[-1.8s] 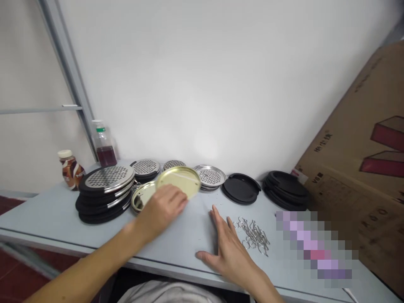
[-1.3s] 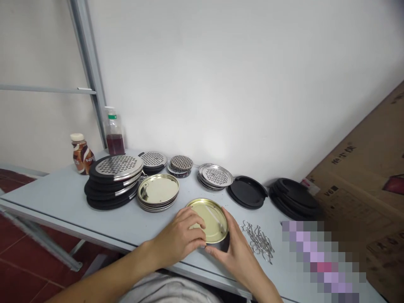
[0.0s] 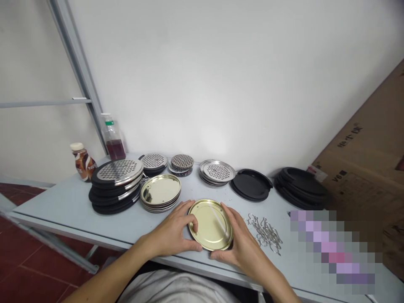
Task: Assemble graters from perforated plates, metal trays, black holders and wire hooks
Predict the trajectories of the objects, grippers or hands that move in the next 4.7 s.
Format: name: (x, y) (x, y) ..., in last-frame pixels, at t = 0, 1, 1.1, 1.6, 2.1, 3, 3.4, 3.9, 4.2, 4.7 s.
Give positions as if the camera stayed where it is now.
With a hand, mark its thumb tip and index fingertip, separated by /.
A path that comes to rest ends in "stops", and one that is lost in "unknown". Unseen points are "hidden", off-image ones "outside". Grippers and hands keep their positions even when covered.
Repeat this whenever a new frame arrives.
small perforated metal plate: (182, 161) (185, 161) (184, 161) (184, 159) (188, 156) (213, 221) (210, 224) stops
left hand: (199, 252)/(195, 233) (193, 172)/(189, 158) (188, 165)/(185, 158) (184, 161)/(183, 158) (191, 167)/(185, 159) (201, 257)/(206, 205) (200, 255)/(203, 216) (202, 257)/(203, 216) (203, 259)/(203, 218) (203, 259)/(203, 220)
right hand: (211, 255)/(222, 204) (213, 253)/(222, 206) (213, 254)/(222, 206) (213, 253)/(221, 204) (212, 252)/(222, 204) (221, 236)/(222, 210) (220, 237)/(221, 218) (218, 238)/(218, 218) (223, 230)/(223, 208) (222, 230)/(221, 206)

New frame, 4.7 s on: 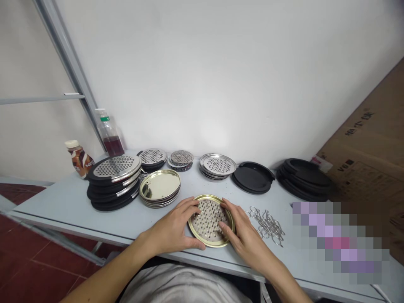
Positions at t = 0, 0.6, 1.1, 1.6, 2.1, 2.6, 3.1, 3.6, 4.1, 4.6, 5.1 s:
right hand: (223, 223)/(221, 200) (220, 224)/(220, 199) (221, 224)/(222, 199) (228, 219)/(223, 198) (228, 219)/(223, 199) (228, 219)/(222, 200) (228, 219)/(221, 200) (228, 220)/(221, 200) (228, 220)/(222, 200) (228, 217)/(223, 199) (230, 175)/(224, 174)

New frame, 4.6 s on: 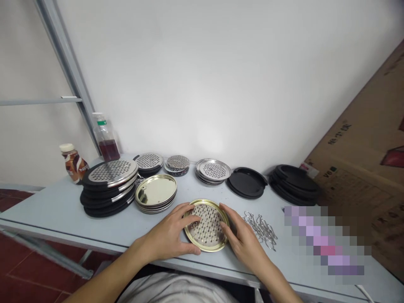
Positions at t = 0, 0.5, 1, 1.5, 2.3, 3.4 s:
large silver perforated cover plate: (214, 169) (214, 169) (215, 166) (224, 208) (208, 222) (209, 220)
left hand: (199, 257)/(203, 219) (198, 257)/(202, 218) (196, 252)/(200, 217) (196, 253)/(196, 202) (196, 254)/(195, 203) (195, 246)/(197, 205)
right hand: (224, 222)/(220, 204) (226, 180)/(220, 180) (230, 177)/(225, 179) (248, 201)/(243, 202) (231, 211)/(227, 207) (223, 251)/(220, 207)

